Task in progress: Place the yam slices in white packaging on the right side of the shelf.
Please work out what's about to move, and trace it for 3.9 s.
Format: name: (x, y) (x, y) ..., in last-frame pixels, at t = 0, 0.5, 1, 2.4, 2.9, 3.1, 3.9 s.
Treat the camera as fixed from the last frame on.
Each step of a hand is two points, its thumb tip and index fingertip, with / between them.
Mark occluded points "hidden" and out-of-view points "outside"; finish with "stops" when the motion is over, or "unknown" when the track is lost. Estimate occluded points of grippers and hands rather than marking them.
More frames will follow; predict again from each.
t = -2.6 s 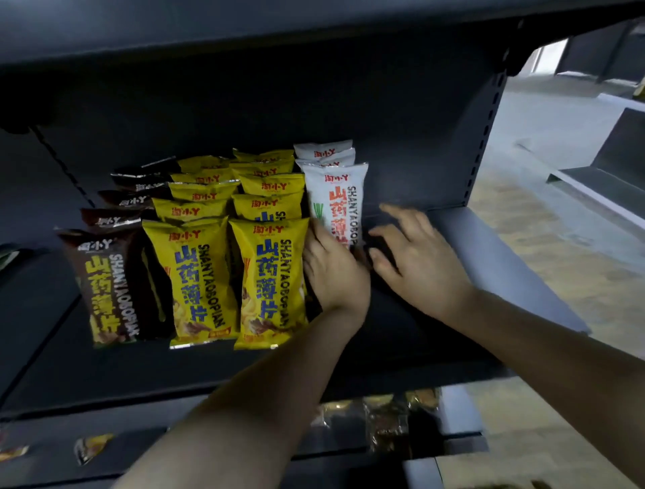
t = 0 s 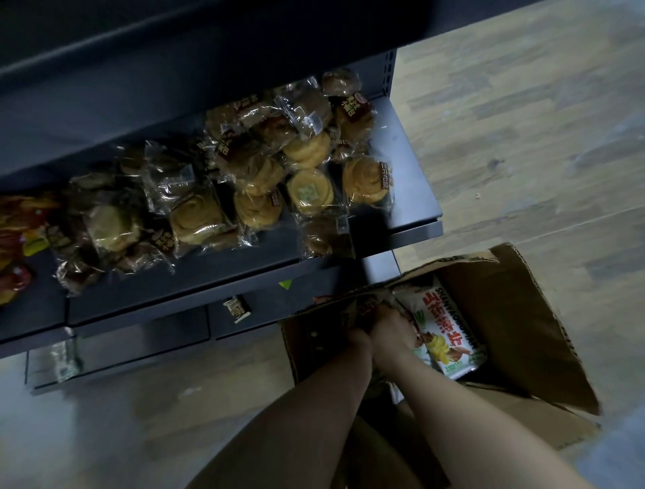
white yam slice bag: hidden hidden (386, 361) hidden hidden hidden outside
white yam slice bag: (439, 331) (436, 330) (439, 340) outside hidden hidden outside
right hand: (368, 319)/(372, 319) (393, 322)/(390, 318) (450, 323)/(437, 338) unknown

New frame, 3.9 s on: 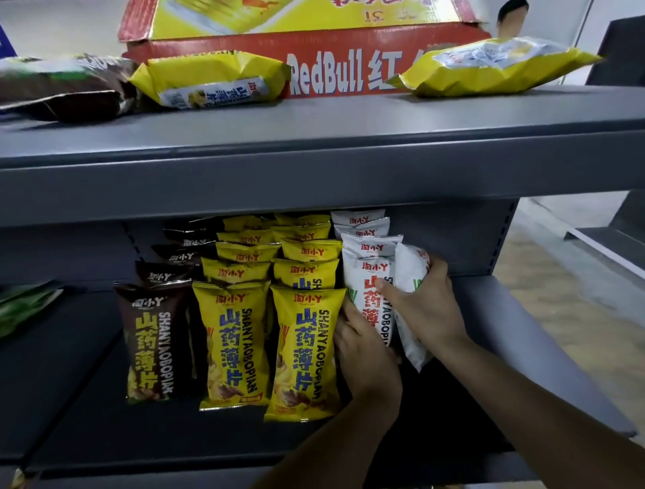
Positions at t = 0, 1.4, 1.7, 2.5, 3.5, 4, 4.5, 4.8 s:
white yam slice bag: (371, 297) (378, 266) (392, 262) (382, 262) (375, 261) stops
white yam slice bag: (411, 297) (388, 321) (386, 318) (377, 318) (381, 322) (383, 324) (379, 320) (380, 317)
left hand: (404, 358)/(348, 307) (368, 286)/(360, 258) (374, 270)/(381, 263) (368, 271)/(375, 245) (309, 401)/(301, 325) (259, 356)/(246, 295) (243, 390)/(244, 317) (242, 382)/(243, 319)
right hand: (375, 281)/(419, 258) (351, 349)/(417, 282) (348, 336)/(411, 286) (345, 339)/(402, 290) (337, 402)/(335, 324) (319, 397)/(293, 336) (349, 387)/(333, 323) (355, 368)/(348, 322)

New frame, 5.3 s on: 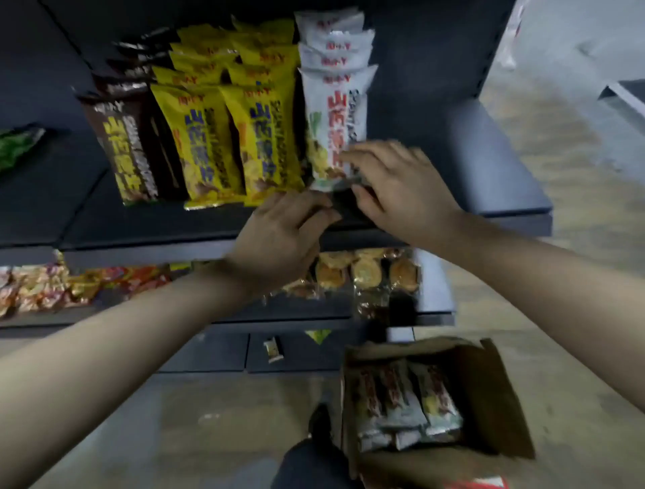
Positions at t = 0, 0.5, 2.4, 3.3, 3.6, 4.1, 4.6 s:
white yam slice bag: (400, 397) (400, 397) (393, 405) (452, 345) (443, 259) (439, 172) (453, 74)
white yam slice bag: (436, 399) (436, 399) (431, 401) (499, 355) (492, 249) (490, 183) (495, 88)
left hand: (312, 229)/(327, 215) (409, 391)/(415, 382) (398, 393)/(386, 392) (453, 335)/(460, 336) (439, 206)/(466, 251) (476, 110)/(406, 134) (474, 139)/(436, 55)
right hand: (359, 186)/(347, 158) (467, 387)/(452, 380) (414, 383)/(413, 375) (519, 367)/(472, 331) (488, 237)/(471, 238) (459, 172)/(446, 160) (473, 65)/(448, 73)

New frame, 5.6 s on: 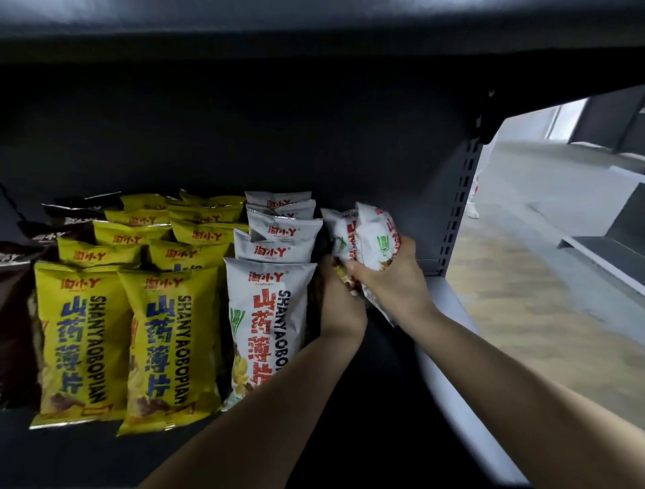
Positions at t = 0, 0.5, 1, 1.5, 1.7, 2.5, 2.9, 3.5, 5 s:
white yam slice bag: (343, 242) (345, 236) (349, 243) (349, 243) (349, 241) (347, 205) stops
white yam slice bag: (376, 252) (375, 246) (397, 258) (407, 263) (400, 268) (357, 249) (354, 251) (349, 257) hidden
left hand: (351, 280)/(338, 260) (359, 263)/(329, 235) (364, 283)/(339, 240) (364, 292)/(333, 255) (366, 292)/(344, 252) (375, 269)/(338, 226) (360, 282)/(325, 248) (361, 304)/(338, 282) unknown
right hand: (345, 260)/(384, 237) (351, 255)/(384, 245) (376, 256)/(397, 249) (389, 261)/(388, 264) (383, 270)/(384, 268) (361, 272)/(365, 258) (350, 278)/(346, 279) (358, 296)/(367, 285) outside

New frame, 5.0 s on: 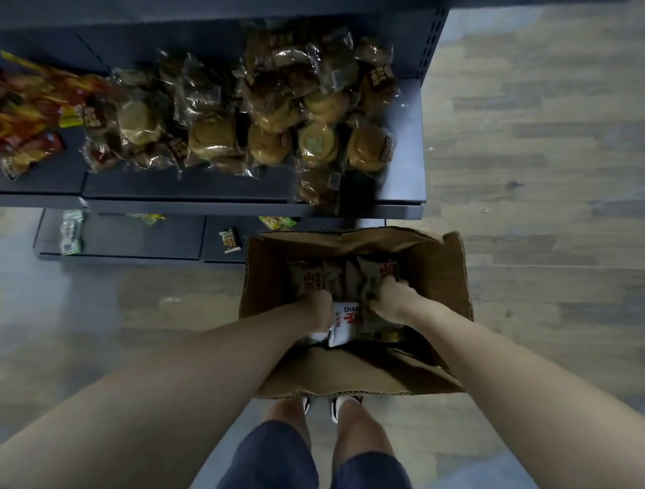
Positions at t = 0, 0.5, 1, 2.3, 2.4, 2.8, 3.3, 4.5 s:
white yam slice bag: (341, 322) (342, 320) (341, 312) (292, 184) (274, 149) hidden hidden outside
white yam slice bag: (379, 297) (376, 294) (374, 287) (403, 226) (393, 203) hidden hidden outside
right hand: (372, 295)/(387, 278) (359, 294)/(370, 282) (366, 294)/(382, 275) (409, 123)/(306, 175) (398, 74)/(279, 127) unknown

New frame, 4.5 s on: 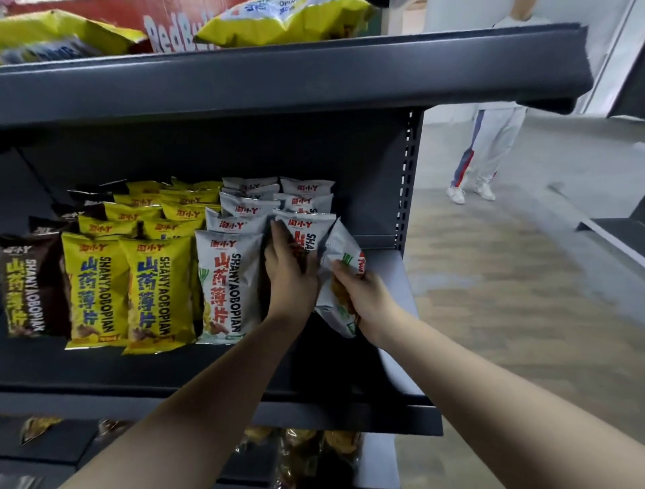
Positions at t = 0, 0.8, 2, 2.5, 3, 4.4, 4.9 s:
white yam slice bag: (303, 252) (303, 247) (305, 215) (305, 215) (305, 215) hidden hidden
white yam slice bag: (341, 279) (355, 273) (305, 262) (303, 264) (303, 265) hidden hidden
left hand: (315, 251)/(274, 220) (320, 281)/(270, 258) (321, 303)/(269, 261) (328, 315)/(267, 268) (331, 309)/(269, 269) outside outside
right hand: (330, 264)/(323, 281) (370, 236)/(342, 252) (291, 255)/(309, 244) (284, 244)/(295, 238) (279, 275)/(310, 252) outside outside

